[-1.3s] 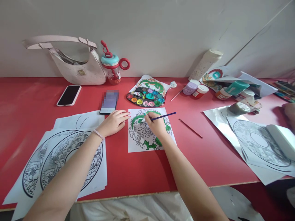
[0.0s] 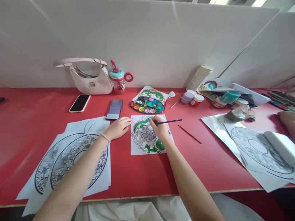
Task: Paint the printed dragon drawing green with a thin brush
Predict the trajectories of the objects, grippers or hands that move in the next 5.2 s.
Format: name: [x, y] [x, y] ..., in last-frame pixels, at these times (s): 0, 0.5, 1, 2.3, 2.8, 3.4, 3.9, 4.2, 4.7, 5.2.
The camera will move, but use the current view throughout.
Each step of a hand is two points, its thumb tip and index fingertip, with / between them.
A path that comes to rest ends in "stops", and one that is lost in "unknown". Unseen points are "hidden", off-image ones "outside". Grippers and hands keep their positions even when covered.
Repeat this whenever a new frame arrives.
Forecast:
thin blue paintbrush: [166, 122] [163, 122] [162, 122] [163, 121] [163, 121] [161, 121] stops

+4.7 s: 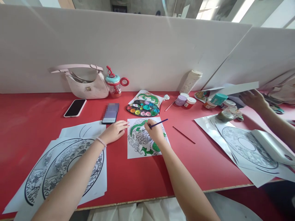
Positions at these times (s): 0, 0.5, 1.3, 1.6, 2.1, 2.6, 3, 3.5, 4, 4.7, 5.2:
left hand: [124, 129]/[130, 127] [126, 130]/[130, 127] [128, 131]/[130, 127] [127, 128]/[129, 121] [115, 120]/[110, 108] [115, 121]/[104, 110] stops

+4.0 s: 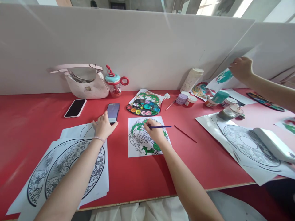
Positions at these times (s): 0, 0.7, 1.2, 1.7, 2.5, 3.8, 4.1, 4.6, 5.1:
left hand: [117, 121]/[106, 111] [116, 122]/[106, 111] [117, 122]/[107, 111] [117, 121]/[107, 110] [127, 129]/[132, 125] stops

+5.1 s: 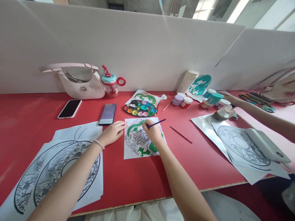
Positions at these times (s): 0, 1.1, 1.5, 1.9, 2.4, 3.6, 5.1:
thin blue paintbrush: [154, 124] [156, 124] [155, 123] [155, 123] [154, 123] [151, 139] [158, 129]
left hand: [123, 130]/[128, 127] [123, 130]/[128, 127] [123, 130]/[128, 127] [123, 130]/[128, 127] [123, 130]/[129, 127] [110, 122]/[99, 108] [110, 123]/[99, 110]
right hand: [143, 123]/[148, 128] [143, 123]/[148, 128] [144, 123]/[148, 128] [144, 123]/[148, 128] [144, 123]/[148, 128] [136, 127]/[140, 132] [143, 123]/[147, 128]

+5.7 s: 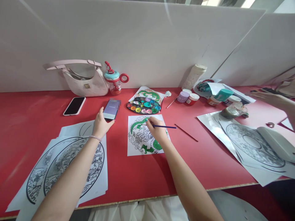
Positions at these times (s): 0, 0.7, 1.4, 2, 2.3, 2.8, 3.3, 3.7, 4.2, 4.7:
thin blue paintbrush: [162, 126] [151, 136] [147, 146] [149, 142] stops
right hand: [147, 120]/[150, 126] [138, 128]/[143, 134] [135, 134]/[137, 137] [138, 131]/[141, 136] stops

